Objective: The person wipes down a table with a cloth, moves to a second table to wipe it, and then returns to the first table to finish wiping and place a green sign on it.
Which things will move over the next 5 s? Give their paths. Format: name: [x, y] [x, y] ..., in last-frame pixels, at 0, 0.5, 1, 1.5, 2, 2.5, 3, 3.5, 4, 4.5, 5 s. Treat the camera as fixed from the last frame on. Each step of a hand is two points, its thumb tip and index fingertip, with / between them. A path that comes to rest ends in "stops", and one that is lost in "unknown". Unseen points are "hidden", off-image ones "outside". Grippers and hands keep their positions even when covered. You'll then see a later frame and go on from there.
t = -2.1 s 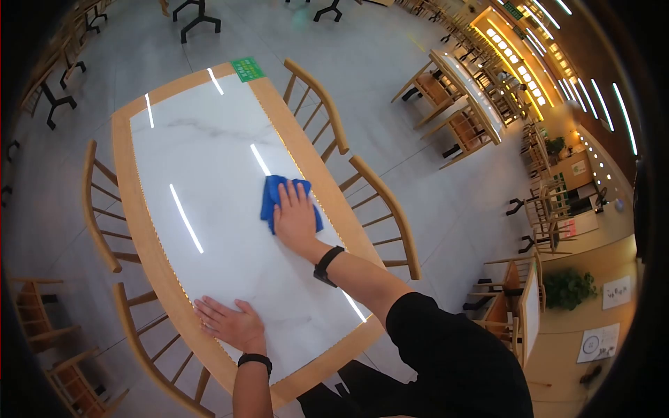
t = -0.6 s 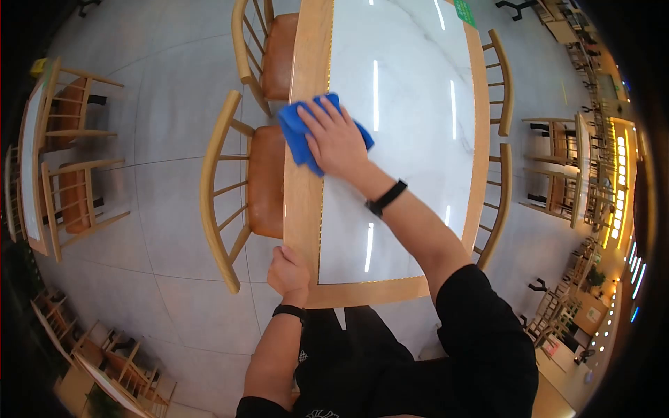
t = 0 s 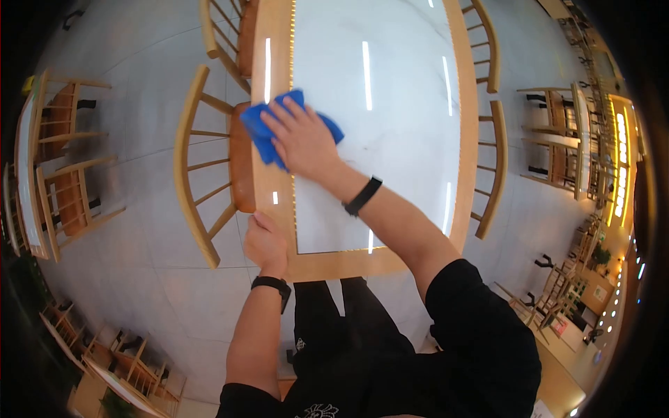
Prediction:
blue cleaning cloth: [289, 129] [372, 261] [350, 194] [294, 70] [306, 200] [412, 251] [369, 115] [395, 168] [442, 239] [461, 104] [456, 66]
left hand: [259, 212]/[262, 222] [257, 211]/[259, 216] [259, 213]/[262, 223] [260, 213]/[264, 225] [257, 210]/[260, 217] [256, 210]/[252, 212] [258, 211]/[259, 218] [257, 211]/[257, 216] [252, 210]/[249, 214] [256, 213]/[255, 221] [255, 215]/[256, 221]
right hand: [276, 141]/[266, 114] [360, 276]/[354, 256] [340, 201]/[331, 174] [272, 66]/[274, 41] [294, 222]/[283, 197] [398, 259]/[403, 237] [356, 115]/[356, 88] [384, 176]/[384, 149] [437, 242]/[444, 221] [459, 99]/[464, 83] [455, 65]/[458, 51]

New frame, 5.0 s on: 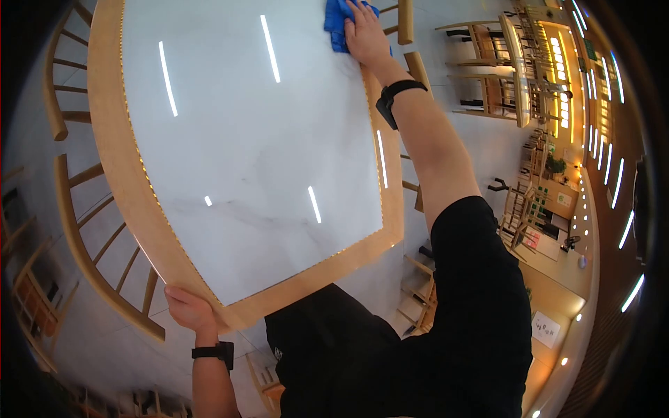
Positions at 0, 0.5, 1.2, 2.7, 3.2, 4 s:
blue cleaning cloth: [350, 23] [383, 185] [218, 169] [298, 299] [374, 283] [390, 289]
left hand: [167, 286]/[175, 284] [164, 278]/[169, 278] [170, 280]/[179, 284] [221, 369]/[225, 361] [221, 351]/[224, 350] [340, 245]/[340, 243]
right hand: [349, 21]/[351, 3] [379, 188]/[383, 167] [206, 171]/[190, 141] [294, 307]/[279, 305] [375, 277]/[374, 275] [394, 287]/[390, 288]

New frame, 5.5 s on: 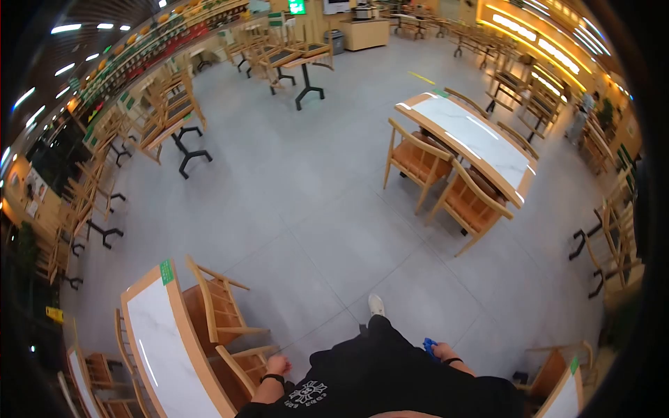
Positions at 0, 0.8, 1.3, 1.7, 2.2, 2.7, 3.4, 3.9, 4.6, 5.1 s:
blue cleaning cloth: [431, 348] [369, 224] [330, 197] [256, 184] [153, 213] [128, 258] [126, 314] [149, 388] [125, 317] [154, 282]
left hand: [282, 360]/[287, 361] [309, 336]/[313, 335] [203, 254]/[207, 254] [186, 270]/[189, 270] [177, 278]/[178, 277] [179, 296]/[188, 291] [180, 292]/[187, 287] [178, 292]/[186, 286] [179, 294]/[184, 288] [182, 268]/[188, 273]
right hand: [429, 346]/[431, 348] [360, 219]/[362, 221] [330, 199]/[337, 197] [247, 185]/[253, 187] [147, 216]/[150, 218] [124, 262]/[127, 265] [129, 311]/[129, 319] [151, 392]/[153, 399] [128, 314]/[127, 322] [158, 276]/[158, 285]

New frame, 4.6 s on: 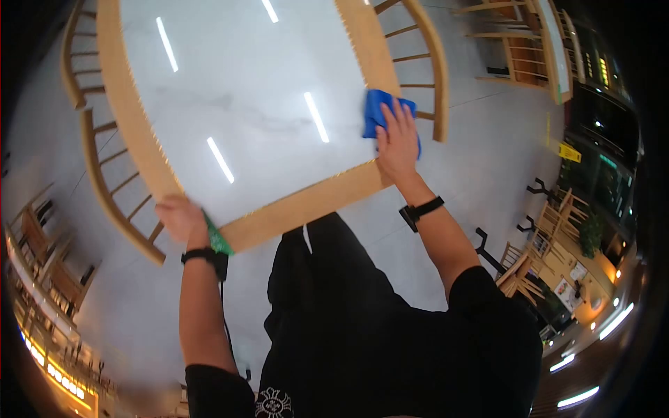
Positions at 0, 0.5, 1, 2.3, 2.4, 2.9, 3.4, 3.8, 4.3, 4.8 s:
blue cleaning cloth: [390, 119] [241, 221] [229, 239] [167, 212] [187, 208] [374, 146] outside [140, 151] [132, 132] [129, 8]
left hand: [166, 196]/[170, 205] [165, 246]/[179, 231] [201, 273]/[198, 265] [193, 230]/[178, 230] [191, 232]/[179, 230] [168, 220]/[183, 219] [171, 221]/[186, 222] stops
right hand: [378, 127]/[384, 105] [232, 234]/[222, 215] [233, 255]/[212, 245] [177, 225]/[158, 222] [201, 221]/[178, 217] [366, 154]/[367, 131] outside [146, 170]/[128, 161] [136, 149]/[119, 139] [113, 14]/[114, 2]

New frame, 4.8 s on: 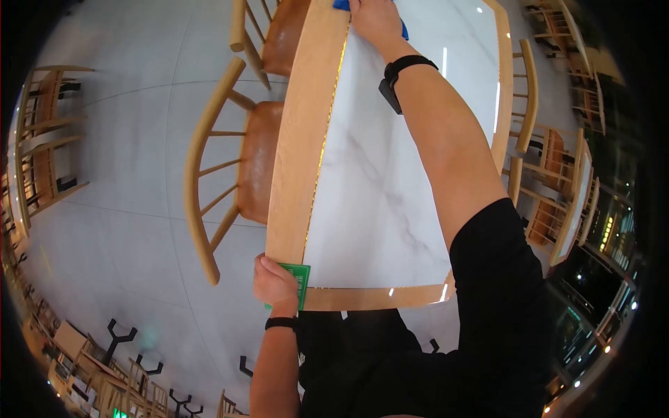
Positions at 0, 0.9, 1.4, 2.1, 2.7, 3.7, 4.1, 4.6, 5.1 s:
blue cleaning cloth: [369, 13] [357, 298] [420, 166] [438, 76] [388, 284] [463, 87] [456, 212] [444, 280] [497, 140]
right hand: outside [345, 312]/[342, 299] [406, 176]/[409, 154] [429, 74]/[434, 55] [375, 295]/[379, 278] [457, 78]/[464, 65] [443, 216]/[453, 199] [433, 282]/[446, 270] [492, 133]/[499, 121]

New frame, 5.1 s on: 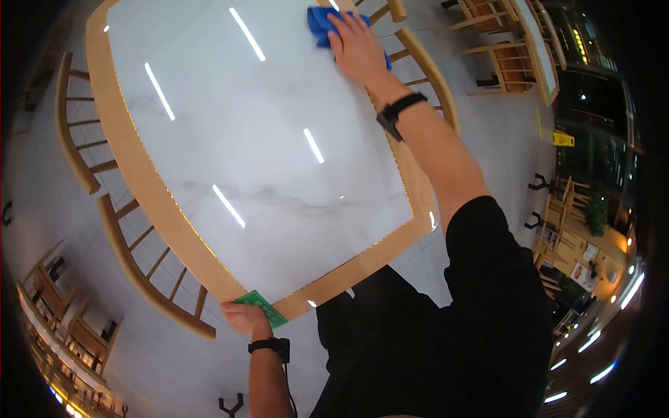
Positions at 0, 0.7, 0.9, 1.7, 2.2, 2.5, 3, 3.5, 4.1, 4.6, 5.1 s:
blue cleaning cloth: [345, 36] [379, 96] [410, 160] [243, 290] [202, 276] [260, 331] [193, 267] [108, 139] [123, 145] [275, 275] [270, 245]
left hand: [220, 303]/[231, 300] [220, 302]/[227, 298] [220, 300]/[228, 296] [215, 305]/[223, 285] [265, 343]/[269, 335] [247, 339]/[250, 327] [209, 297]/[225, 285] [218, 294]/[229, 294] [218, 294]/[229, 295] [214, 295]/[223, 291] [215, 293]/[222, 292]
right hand: [330, 35]/[330, 16] [367, 106]/[365, 83] [401, 167]/[403, 146] [246, 302]/[226, 296] [195, 285]/[180, 272] [264, 342]/[246, 337] [198, 280]/[178, 271] [108, 144]/[98, 130] [118, 162]/[108, 146] [276, 295]/[257, 283] [269, 265]/[249, 249]

